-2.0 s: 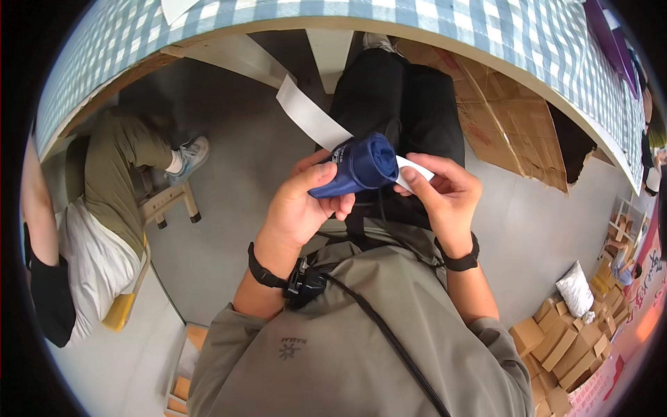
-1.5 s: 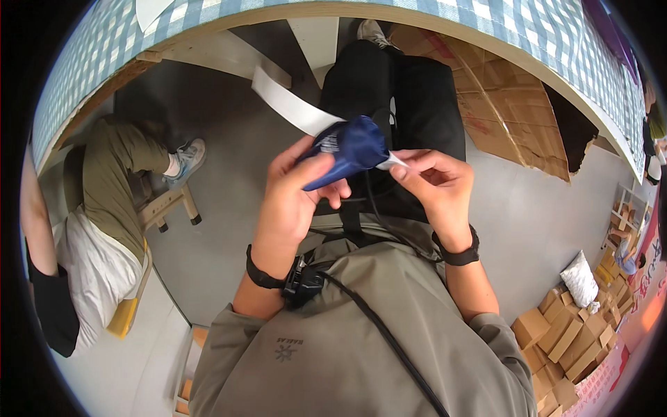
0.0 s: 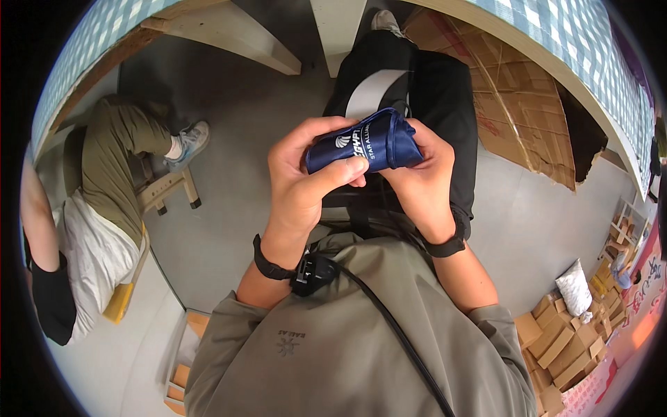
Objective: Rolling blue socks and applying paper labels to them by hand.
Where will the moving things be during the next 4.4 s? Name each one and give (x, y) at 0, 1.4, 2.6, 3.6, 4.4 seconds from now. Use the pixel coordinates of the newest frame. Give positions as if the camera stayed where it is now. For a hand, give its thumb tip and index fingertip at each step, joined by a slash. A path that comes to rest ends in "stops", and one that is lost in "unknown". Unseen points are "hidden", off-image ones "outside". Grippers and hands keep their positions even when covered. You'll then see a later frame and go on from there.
rolled blue sock bundle: (365, 146) (370, 155) (368, 145) (372, 140) (382, 143)
white paper label strip: (367, 96) (355, 103) (350, 121) (350, 139) (354, 123)
left hand: (358, 161)/(352, 123) (371, 184)/(368, 143) (368, 157)/(367, 132) (360, 137)/(361, 120) (372, 131)/(373, 121)
right hand: (367, 155)/(374, 133) (379, 185)/(376, 156) (376, 167)/(373, 147) (368, 160)/(366, 140) (383, 158)/(372, 165)

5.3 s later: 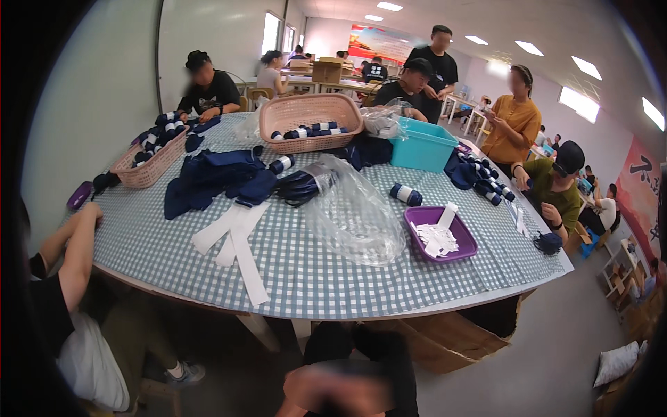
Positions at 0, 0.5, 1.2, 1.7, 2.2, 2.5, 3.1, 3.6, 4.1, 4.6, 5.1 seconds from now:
rolled blue sock bundle: (334, 384) (338, 387) (348, 366) (343, 369) stops
white paper label strip: hidden hidden (349, 368) (344, 361) (343, 375) (339, 382) (345, 368) (337, 376) (346, 370) (336, 372) (347, 370)
left hand: (324, 376)/(327, 370) (327, 383)/(326, 378) (349, 373)/(341, 358) (346, 372)/(341, 367) (343, 370)/(340, 363) (341, 369)/(339, 365) (341, 369)/(343, 366) (334, 368)/(338, 366) (343, 370)/(340, 364) (330, 370)/(332, 369) (345, 378)/(339, 362)
right hand: (332, 388)/(329, 382) (334, 395)/(337, 374) (357, 367)/(349, 355) (349, 369)/(352, 364) (351, 369)/(352, 364) (350, 379)/(347, 364) (354, 365)/(355, 361) (348, 377)/(346, 363) (348, 372)/(348, 364) (343, 373)/(346, 364) (352, 362)/(351, 361)

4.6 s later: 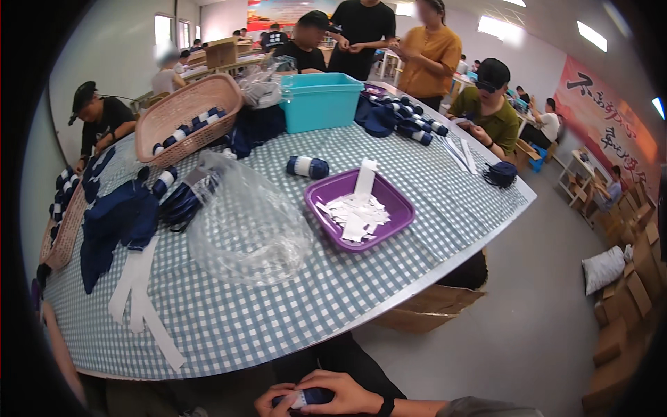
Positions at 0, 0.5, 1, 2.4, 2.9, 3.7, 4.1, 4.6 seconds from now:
white paper label strip: (298, 398) (310, 392) (303, 402) (300, 404) (301, 403) (315, 401) (316, 397) (321, 400)
left hand: (293, 396)/(295, 394) (311, 400)/(298, 385) (309, 409)/(296, 394) (305, 409)/(301, 397) (305, 409)/(302, 398) (319, 409)/(314, 397) (320, 409)/(313, 394) (325, 405)/(312, 387)
right hand: (304, 400)/(304, 388) (310, 382)/(311, 379) (307, 401)/(312, 395) (307, 400)/(299, 396) (310, 403)/(307, 400) (317, 392)/(313, 386) stops

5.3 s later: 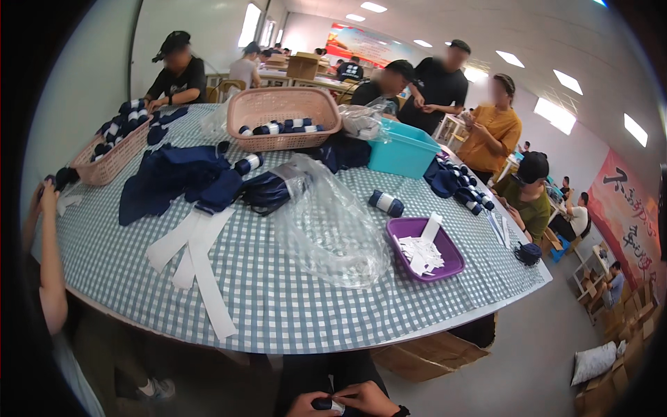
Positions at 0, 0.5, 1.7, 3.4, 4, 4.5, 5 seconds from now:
rolled blue sock bundle: (329, 404) (334, 405) (323, 392) (320, 399) (324, 405) (332, 402) (330, 404)
white paper label strip: (338, 407) (340, 406) (324, 392) (319, 398) (329, 403) stops
left hand: (338, 412)/(333, 402) (340, 411)/(335, 402) (325, 396)/(325, 386) (320, 405)/(318, 393) (329, 408)/(330, 400) stops
right hand: (339, 401)/(337, 398) (345, 402)/(347, 398) (450, 311)/(441, 307) (329, 403)/(324, 394) (336, 401)/(332, 401) (342, 400)/(341, 396) (338, 398)/(339, 396)

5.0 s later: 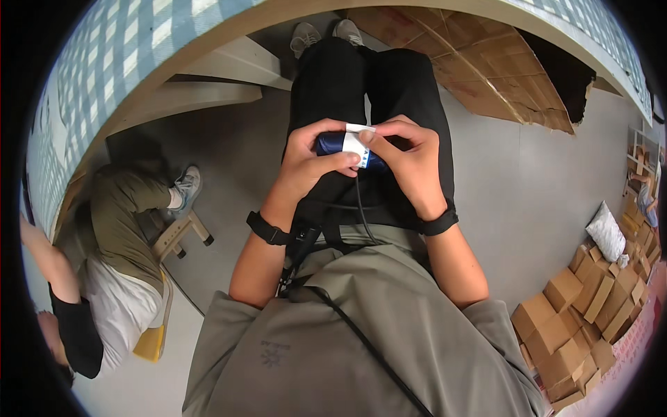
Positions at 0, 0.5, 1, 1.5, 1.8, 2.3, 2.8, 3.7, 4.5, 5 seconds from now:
rolled blue sock bundle: (352, 149) (355, 149) (353, 149) (352, 141) (351, 145) (356, 149) (359, 151) (363, 147) (371, 178) hidden
white paper label strip: (357, 145) (363, 148) (358, 147) (357, 141) (355, 146) (354, 148) (358, 150) (361, 146) (365, 180) hidden
left hand: (355, 154)/(357, 132) (359, 151)/(360, 133) (356, 152)/(358, 135) (348, 149)/(357, 129) (345, 151)/(356, 131) (353, 158)/(357, 122) (355, 163)/(360, 123) (353, 149)/(360, 121) (313, 109)/(338, 104) (320, 111)/(337, 101)
right hand: (366, 136)/(369, 133) (369, 141)/(367, 131) (366, 165)/(358, 141) (367, 161)/(363, 152) (365, 164)/(368, 162) (359, 168)/(371, 133) (362, 167)/(367, 132) (366, 166)/(368, 132) (373, 198)/(375, 159) unknown

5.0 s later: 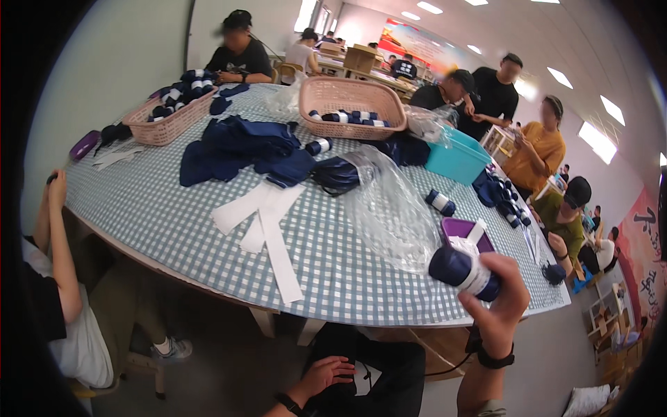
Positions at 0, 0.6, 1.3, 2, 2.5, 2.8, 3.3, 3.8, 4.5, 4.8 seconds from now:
rolled blue sock bundle: (465, 273) (436, 238) hidden hidden hidden hidden hidden hidden hidden hidden
white paper label strip: (475, 278) (446, 240) hidden hidden hidden hidden hidden hidden hidden hidden
flat blue sock: hidden hidden hidden hidden hidden hidden (256, 133) (299, 114) (391, 257) (382, 384)
flat blue sock: hidden hidden hidden hidden hidden hidden hidden (286, 165) (288, 181) (288, 181)
left hand: (337, 362)/(346, 361) (339, 365)/(347, 362) (344, 369)/(349, 365) (350, 370)/(355, 367) (345, 369)/(351, 367) (341, 365)/(347, 362) (342, 362)/(347, 360) (342, 367)/(348, 363) (314, 382)/(319, 377) (322, 380)/(323, 366)
right hand: (457, 303)/(482, 267) (432, 258)/(452, 224) (372, 161)/(379, 135) (417, 410)/outside (346, 162)/(340, 153) (260, 129)/(269, 111) (261, 113)/(267, 117) (307, 90)/(308, 99) (414, 242)/(419, 198) (393, 360)/(385, 333)

